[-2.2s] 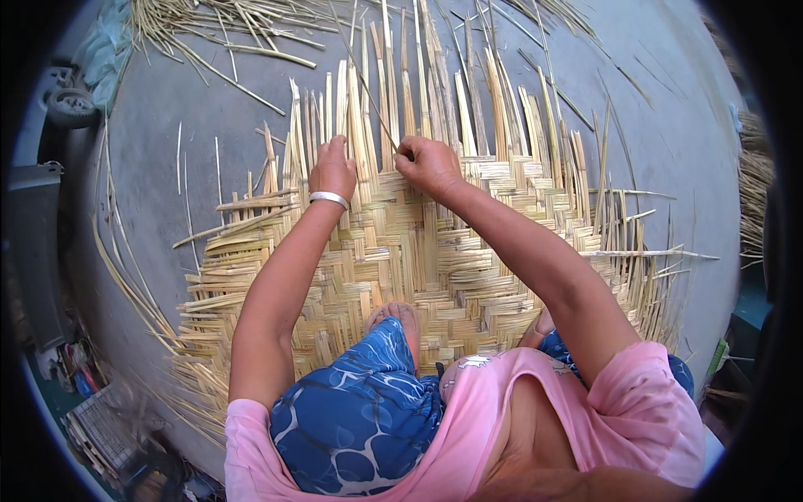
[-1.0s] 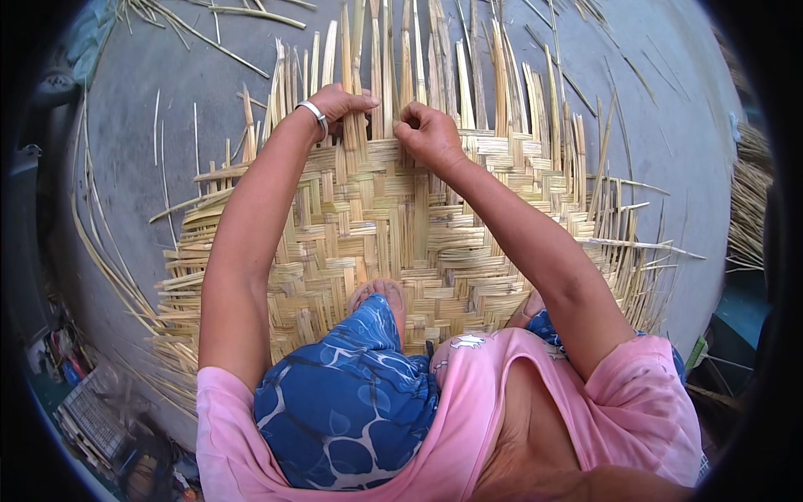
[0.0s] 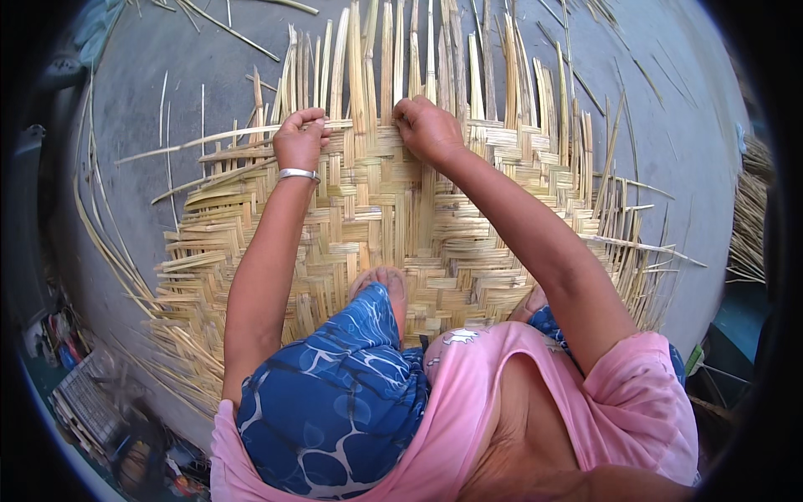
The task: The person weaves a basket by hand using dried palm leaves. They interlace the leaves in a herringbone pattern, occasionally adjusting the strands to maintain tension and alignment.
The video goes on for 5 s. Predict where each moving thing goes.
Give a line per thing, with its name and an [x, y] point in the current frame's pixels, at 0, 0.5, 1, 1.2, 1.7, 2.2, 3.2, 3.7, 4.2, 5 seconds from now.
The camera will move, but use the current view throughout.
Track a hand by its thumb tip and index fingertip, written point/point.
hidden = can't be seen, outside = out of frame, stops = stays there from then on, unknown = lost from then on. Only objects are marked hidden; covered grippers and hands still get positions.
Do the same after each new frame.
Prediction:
long wide pale palm strip: [615, 242] [615, 242] [615, 242] [615, 242] [615, 242] [615, 242] [610, 240] [597, 216] [528, 213] [498, 226]
thin palm strand: [245, 132] [251, 144] [298, 76] [317, 75] [317, 94] [219, 131] hidden hidden hidden hidden
left hand: [322, 118]/[323, 111] [282, 133]/[280, 125] [297, 111]/[302, 101] [313, 105]/[305, 97] [323, 110]/[322, 109] [289, 129]/[289, 122] [310, 163]/[293, 137] [470, 184]/[470, 173] [413, 136]/[417, 136] [439, 173]/[434, 175]
right hand: [402, 123]/[400, 119] [357, 132]/[352, 128] [338, 120]/[340, 119] [341, 119]/[343, 117] [340, 123]/[338, 118] [346, 135]/[341, 130] [609, 230]/[605, 223] [555, 203]/[560, 193] [515, 210]/[512, 208] [486, 233]/[496, 225]

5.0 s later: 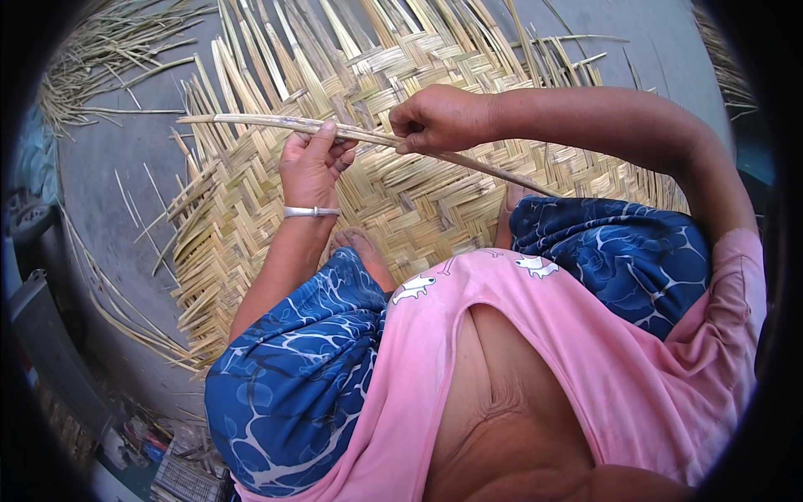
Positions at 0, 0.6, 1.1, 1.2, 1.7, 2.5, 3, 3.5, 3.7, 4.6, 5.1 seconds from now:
long wide pale palm strip: [389, 141] [387, 148] [378, 158] [371, 153] [384, 167] [413, 122] [517, 107] [654, 89] [657, 94] [596, 67] [570, 41]
left hand: [328, 123]/[328, 128] [369, 136]/[370, 130] [386, 145]/[385, 146] [385, 139]/[382, 139] [324, 136]/[321, 136] [215, 169]/[207, 172] [395, 125]/[382, 139] [458, 77]/[447, 101] [462, 86]/[450, 108] [356, 137]/[343, 155] [322, 139]/[309, 154]
right hand: [404, 154]/[414, 141] [394, 153]/[405, 151] [406, 174]/[415, 159] [402, 170]/[413, 156] [417, 166]/[432, 156] [445, 122]/[450, 111] [447, 126]/[445, 110] [472, 61]/[447, 77] [477, 67]/[463, 77] [526, 31]/[521, 31] [537, 21]/[531, 24]

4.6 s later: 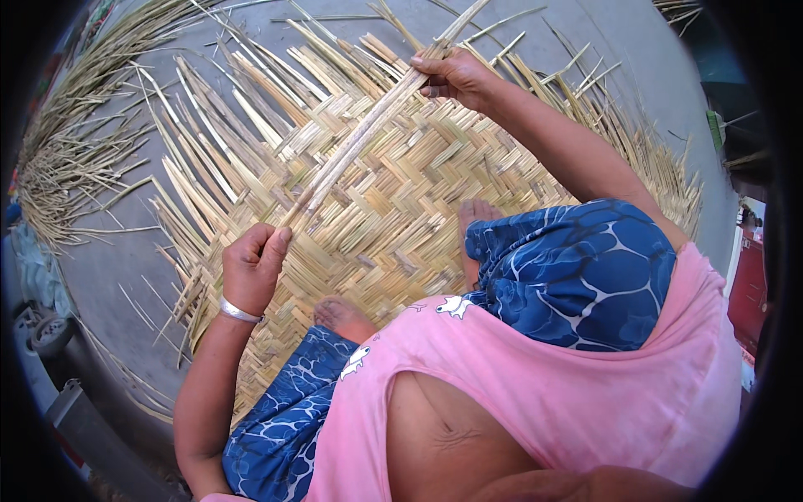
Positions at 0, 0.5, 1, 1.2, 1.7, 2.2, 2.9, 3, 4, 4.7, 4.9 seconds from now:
long wide pale palm strip: [364, 132] [367, 116] [377, 98] [340, 110] [251, 147] [248, 101] [239, 104] [240, 102] [260, 111] [262, 140] [261, 147]
left hand: [286, 232]/[283, 248] [265, 238]/[261, 252] [248, 253]/[243, 266] [239, 246]/[235, 251] [208, 190]/[212, 186] [200, 180]/[194, 178] [191, 155]/[191, 158] [190, 155]/[191, 157] [201, 115]/[211, 111] [186, 225]/[183, 220] [201, 234]/[201, 228]
right hand: [416, 58]/[414, 58] [427, 40]/[425, 45] [460, 16]/[461, 17] [455, 0]/[461, 21] [269, 139]/[261, 133] [231, 109]/[233, 109] [224, 111]/[223, 108] [224, 112]/[224, 108] [244, 109]/[238, 105] [265, 129]/[275, 119] [266, 129]/[274, 122]

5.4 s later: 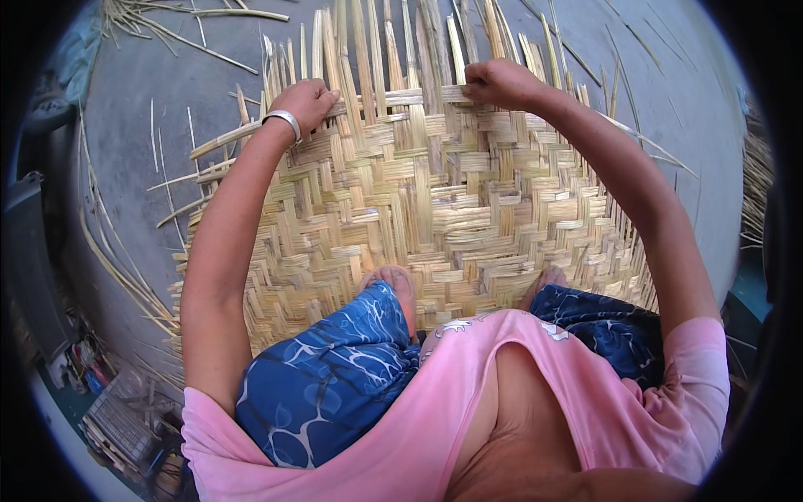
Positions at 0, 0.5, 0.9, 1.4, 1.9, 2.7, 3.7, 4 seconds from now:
long wide pale palm strip: [433, 95] [435, 98] [442, 105] [463, 102] [459, 105] [446, 101] [465, 97] [464, 95]
left hand: [337, 92]/[321, 100] [344, 104]/[329, 106] [349, 110]/[341, 105] [439, 162]/[438, 157] [442, 166]/[437, 157] [443, 169]/[441, 158] [436, 107]/[415, 100] [435, 95]/[411, 94]
right hand: [471, 88]/[479, 89] [449, 96]/[461, 92] [453, 107]/[464, 94] [450, 118]/[452, 74] [450, 118]/[455, 77] [435, 85]/[441, 81] [437, 95]/[438, 85] [432, 83]/[434, 73]

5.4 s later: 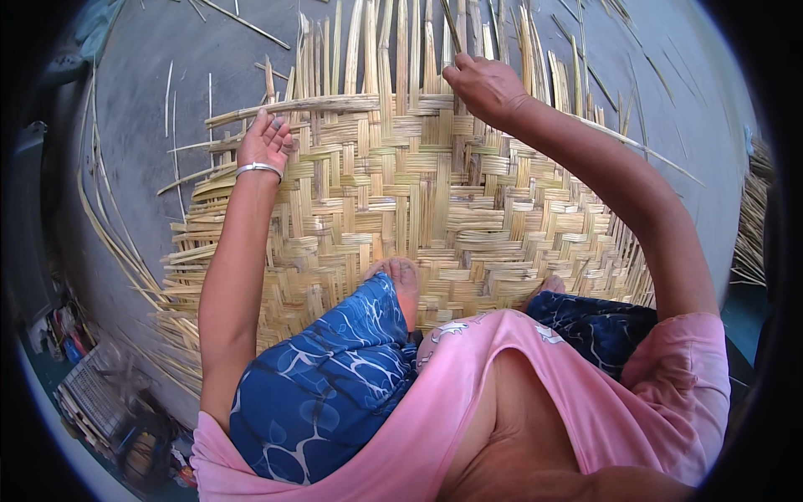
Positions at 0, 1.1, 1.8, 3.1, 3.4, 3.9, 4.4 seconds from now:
long wide pale palm strip: [433, 102] [401, 98] [406, 104] [425, 107] [463, 104] [541, 110] [577, 112]
left hand: [263, 109]/[272, 118] [357, 73]/[348, 74] [311, 64]/[318, 56] [256, 117]/[254, 124] [262, 113]/[266, 130] [524, 103]/[521, 86] [579, 110]/[567, 111]
right hand: [462, 82]/[463, 78] [369, 86]/[373, 88] [360, 96]/[360, 98] [381, 121]/[370, 112] [406, 141]/[390, 135] [595, 158]/[586, 147] [606, 122]/[596, 119]

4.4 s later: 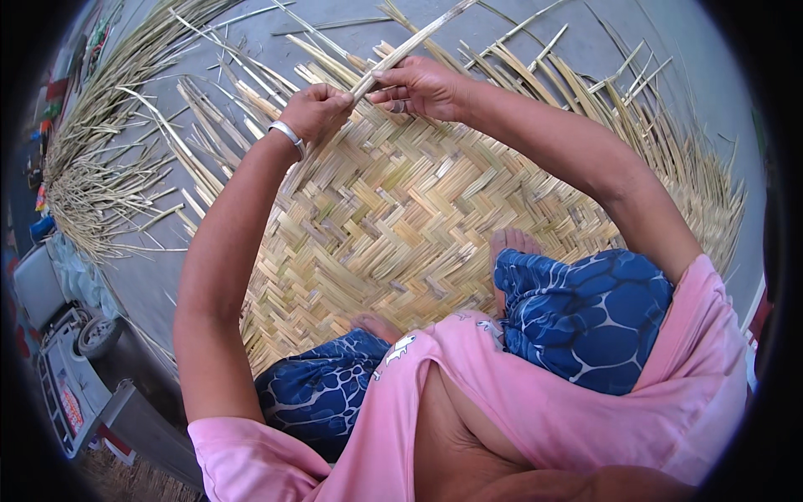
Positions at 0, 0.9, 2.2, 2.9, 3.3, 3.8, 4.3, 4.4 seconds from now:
long wide pale palm strip: [358, 92] [361, 69] [319, 88] [313, 146] [315, 146] [285, 169] stops
tapered palm strip piece: hidden hidden hidden [418, 39] [401, 201] stops
left hand: [352, 94]/[348, 105] [357, 77]/[358, 85] [324, 87]/[333, 93] [305, 94]/[312, 100] [310, 172]/[302, 159] [281, 152]/[279, 167] [273, 154]/[276, 165] [273, 153]/[276, 165]
right hand: [377, 71]/[374, 77] [361, 58]/[356, 67] [334, 57]/[316, 72] [377, 54]/[357, 69] [381, 200]/[382, 216] [285, 121]/[291, 107] [289, 130]/[294, 125] [283, 130]/[292, 125]

